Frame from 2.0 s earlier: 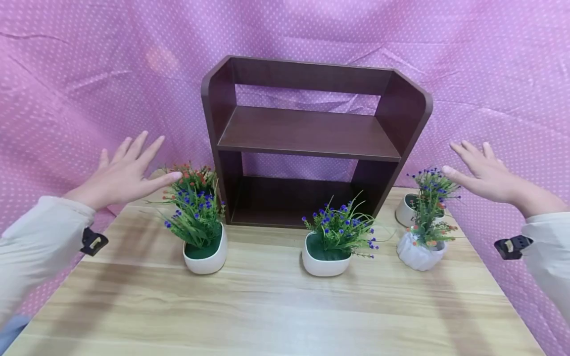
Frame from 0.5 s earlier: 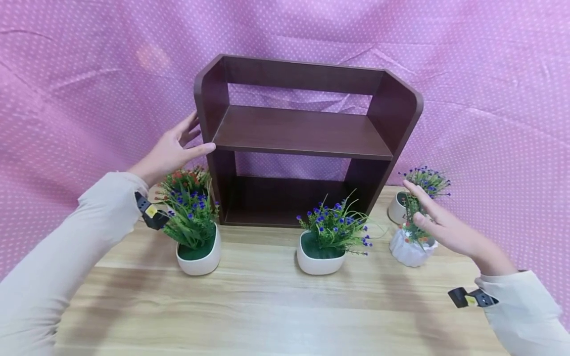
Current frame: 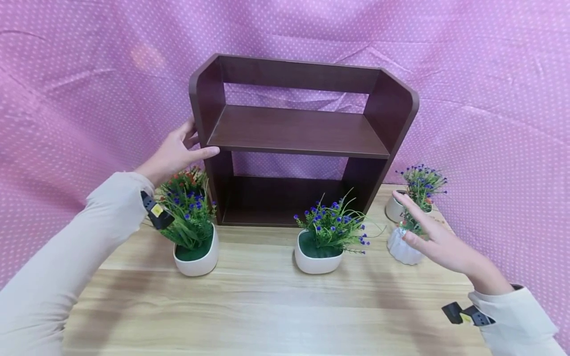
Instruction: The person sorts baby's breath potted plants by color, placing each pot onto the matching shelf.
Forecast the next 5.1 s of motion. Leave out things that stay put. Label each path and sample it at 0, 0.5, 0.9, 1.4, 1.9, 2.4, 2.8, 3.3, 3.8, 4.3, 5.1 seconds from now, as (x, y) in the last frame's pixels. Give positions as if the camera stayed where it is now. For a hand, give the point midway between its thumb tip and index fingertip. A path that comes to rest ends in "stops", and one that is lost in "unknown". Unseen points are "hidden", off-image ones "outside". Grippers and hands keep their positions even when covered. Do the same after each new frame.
right hand: (392, 213) (375, 237) (369, 247) (367, 252) (350, 257) (369, 258) (369, 269) (354, 262) (337, 253) (332, 250) (326, 251)

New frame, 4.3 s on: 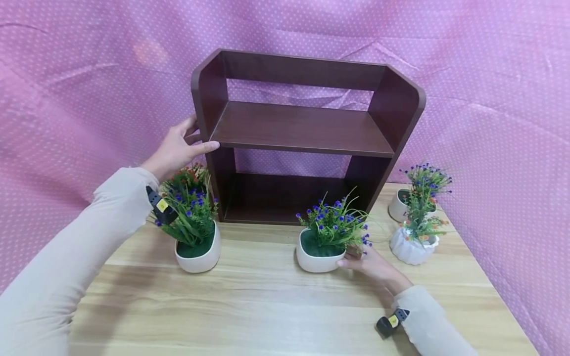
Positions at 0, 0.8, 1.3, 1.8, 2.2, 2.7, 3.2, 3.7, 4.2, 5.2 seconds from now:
purple flowers in plain white pot: (323, 241) (321, 242) (326, 233) (341, 205) (352, 176) (362, 132) (361, 108) (358, 101) stops
right hand: (335, 249) (329, 250) (334, 243) (346, 222) (357, 192) (364, 149) (356, 121) (354, 112) (361, 114) (362, 112)

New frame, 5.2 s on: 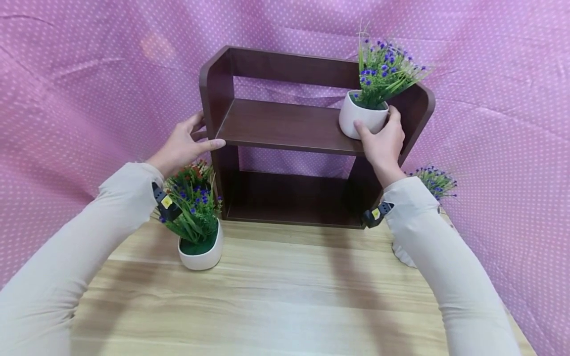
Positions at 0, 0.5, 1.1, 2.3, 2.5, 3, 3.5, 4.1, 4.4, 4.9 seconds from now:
orange flowers in ribbed white pot: (402, 251) (402, 251) (402, 251) (402, 251) (402, 251) (402, 251) (402, 251) (402, 251) (402, 251) (422, 233)
right hand: (369, 113) (372, 112) (371, 113) (410, 167) (420, 181) (458, 208) (476, 231) (440, 251) (428, 251) (423, 245)

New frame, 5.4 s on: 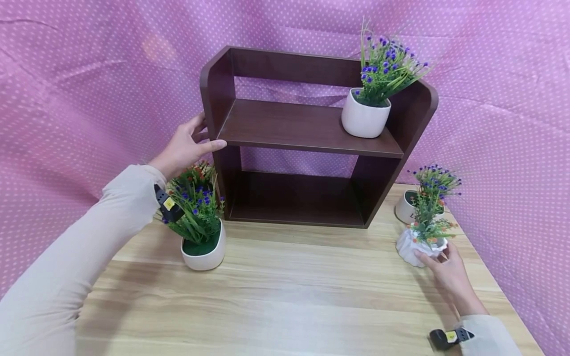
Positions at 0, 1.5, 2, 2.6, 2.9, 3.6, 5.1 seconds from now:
orange flowers in ribbed white pot: (425, 233) (400, 241) (367, 228) (347, 204) (342, 195) (341, 187) (336, 189)
right hand: (423, 243) (396, 249) (363, 234) (344, 210) (342, 201) (340, 192) (339, 197)

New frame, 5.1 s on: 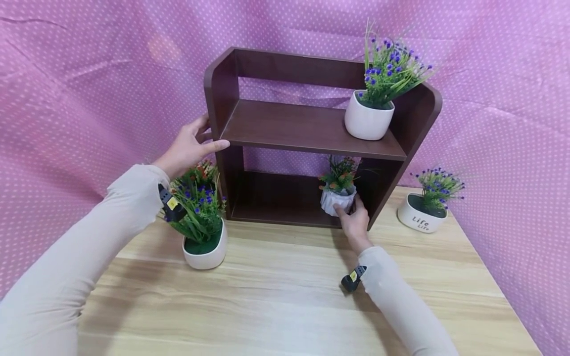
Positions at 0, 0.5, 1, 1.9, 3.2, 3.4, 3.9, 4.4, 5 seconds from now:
right hand: (341, 198) (341, 196) (340, 196) (351, 209) (440, 218) (440, 216) (431, 208) (429, 210) (422, 216)

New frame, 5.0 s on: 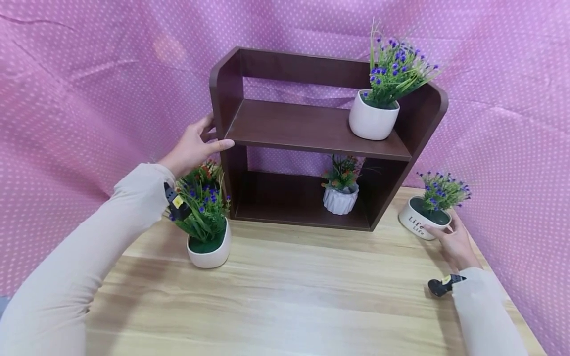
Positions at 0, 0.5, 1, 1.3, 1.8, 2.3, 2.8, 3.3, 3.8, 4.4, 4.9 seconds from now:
purple flowers in white 'Life' pot: (431, 209) (430, 209) (436, 200) (443, 192) (454, 182) (460, 178) (469, 177) (471, 178) (452, 184) (397, 174) (356, 152)
right hand: (427, 217) (424, 219) (433, 211) (437, 204) (450, 195) (458, 194) (465, 195) (467, 200) (449, 207) (400, 193) (361, 171)

